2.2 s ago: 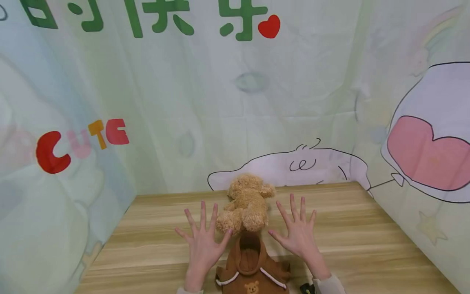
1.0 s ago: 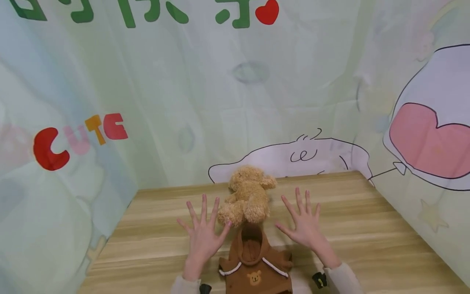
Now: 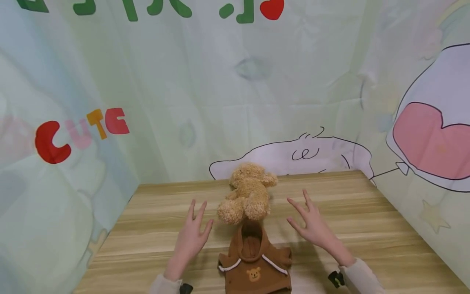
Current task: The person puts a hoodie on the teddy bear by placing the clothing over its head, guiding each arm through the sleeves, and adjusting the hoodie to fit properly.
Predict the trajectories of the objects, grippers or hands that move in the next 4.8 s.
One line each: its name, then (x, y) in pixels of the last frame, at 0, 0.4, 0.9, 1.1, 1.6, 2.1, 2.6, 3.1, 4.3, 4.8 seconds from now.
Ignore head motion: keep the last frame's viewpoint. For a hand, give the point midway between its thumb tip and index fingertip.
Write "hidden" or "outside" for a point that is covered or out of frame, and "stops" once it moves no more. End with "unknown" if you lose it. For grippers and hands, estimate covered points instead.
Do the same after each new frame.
tan plush teddy bear: (250, 192) (250, 192) (250, 192) (250, 192) (250, 192) (250, 192) (250, 192) (250, 192) (250, 192) (248, 204)
small brown hoodie: (253, 261) (253, 261) (253, 261) (253, 261) (255, 263) (278, 259) (297, 240) (272, 203) (238, 175) (244, 181)
left hand: (201, 209) (198, 224) (211, 243) (216, 246) (227, 252) (244, 246) (260, 227) (237, 193) (209, 172) (215, 189)
right hand: (279, 208) (285, 214) (281, 233) (276, 238) (267, 251) (285, 237) (308, 218) (283, 188) (246, 161) (251, 175)

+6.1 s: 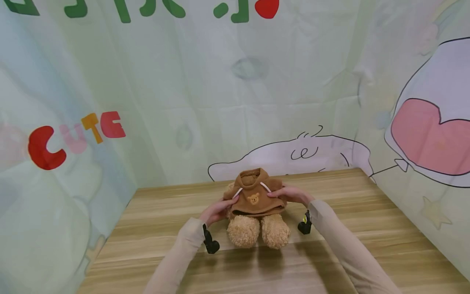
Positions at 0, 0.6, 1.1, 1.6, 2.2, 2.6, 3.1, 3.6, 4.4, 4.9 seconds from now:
small brown hoodie: (254, 194) (253, 180) (249, 161) (253, 160) (254, 165) (251, 162) (253, 163) (254, 160) (265, 166) (267, 169)
left hand: (231, 196) (229, 177) (227, 162) (224, 158) (232, 163) (229, 160) (233, 166) (231, 162) (230, 180) (227, 187)
right hand: (258, 195) (256, 174) (255, 157) (256, 161) (260, 165) (257, 159) (258, 163) (260, 161) (261, 171) (262, 174)

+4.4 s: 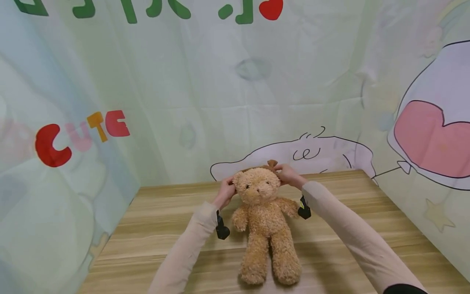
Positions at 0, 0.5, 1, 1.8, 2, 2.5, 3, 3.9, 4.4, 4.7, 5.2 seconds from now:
small brown hoodie: (267, 167) (269, 169) (273, 169) (272, 169) (272, 169) (271, 169) (270, 167) (261, 170) (259, 176) stops
right hand: (263, 171) (264, 174) (264, 175) (269, 177) (270, 175) (266, 174) (270, 177) (263, 184) (263, 191) stops

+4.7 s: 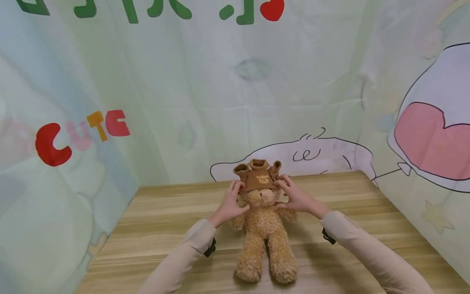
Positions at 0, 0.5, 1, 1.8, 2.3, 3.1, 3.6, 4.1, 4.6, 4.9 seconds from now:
tan plush teddy bear: (263, 224) (263, 224) (263, 224) (266, 227) (268, 231) (266, 225) (267, 228) (266, 228) (266, 232) (271, 236)
left hand: (241, 195) (239, 193) (242, 200) (237, 185) (237, 186) (234, 177) (233, 174) (232, 183) (238, 197) (242, 200)
right hand: (262, 194) (263, 191) (265, 199) (274, 181) (267, 182) (268, 172) (266, 174) (271, 180) (269, 191) (271, 191)

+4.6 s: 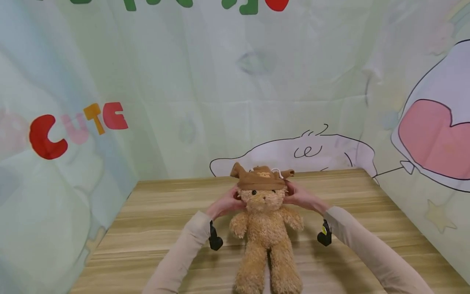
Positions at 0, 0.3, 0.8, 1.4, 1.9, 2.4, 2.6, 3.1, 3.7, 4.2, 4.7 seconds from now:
tan plush teddy bear: (267, 229) (271, 233) (266, 237) (262, 228) (261, 228) (262, 227) (263, 226) (262, 226) (262, 225) (258, 225) (258, 225)
small brown hoodie: (261, 178) (260, 180) (261, 182) (259, 177) (261, 179) (263, 180) (266, 180) (261, 179) (260, 189) stops
left hand: (238, 194) (242, 196) (241, 191) (240, 182) (243, 189) (249, 192) (250, 196) (246, 189) (245, 199) (240, 205) (244, 197)
right hand: (270, 187) (271, 188) (271, 195) (271, 183) (263, 190) (265, 197) (266, 199) (256, 197) (257, 200) (258, 205) (266, 193)

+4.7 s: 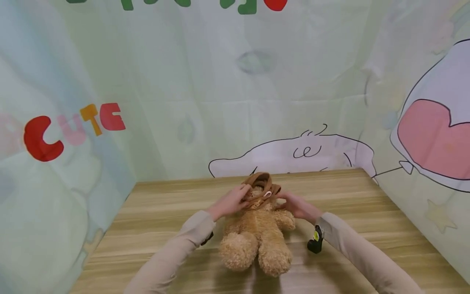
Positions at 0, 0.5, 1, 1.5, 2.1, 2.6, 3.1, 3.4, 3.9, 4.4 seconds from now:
tan plush teddy bear: (258, 226) (257, 227) (260, 216) (257, 222) (260, 232) (257, 230) (255, 231) (255, 228) (255, 232) (257, 233)
small brown hoodie: (259, 190) (235, 179) (232, 190) (234, 194) (251, 189) (257, 191) (253, 192) (253, 192) (254, 193) (257, 196)
left hand: (243, 198) (239, 186) (235, 191) (233, 187) (242, 197) (237, 194) (238, 192) (240, 191) (243, 193) (245, 199)
right hand: (265, 193) (251, 181) (250, 176) (251, 190) (256, 199) (255, 196) (249, 191) (250, 190) (253, 198) (256, 198)

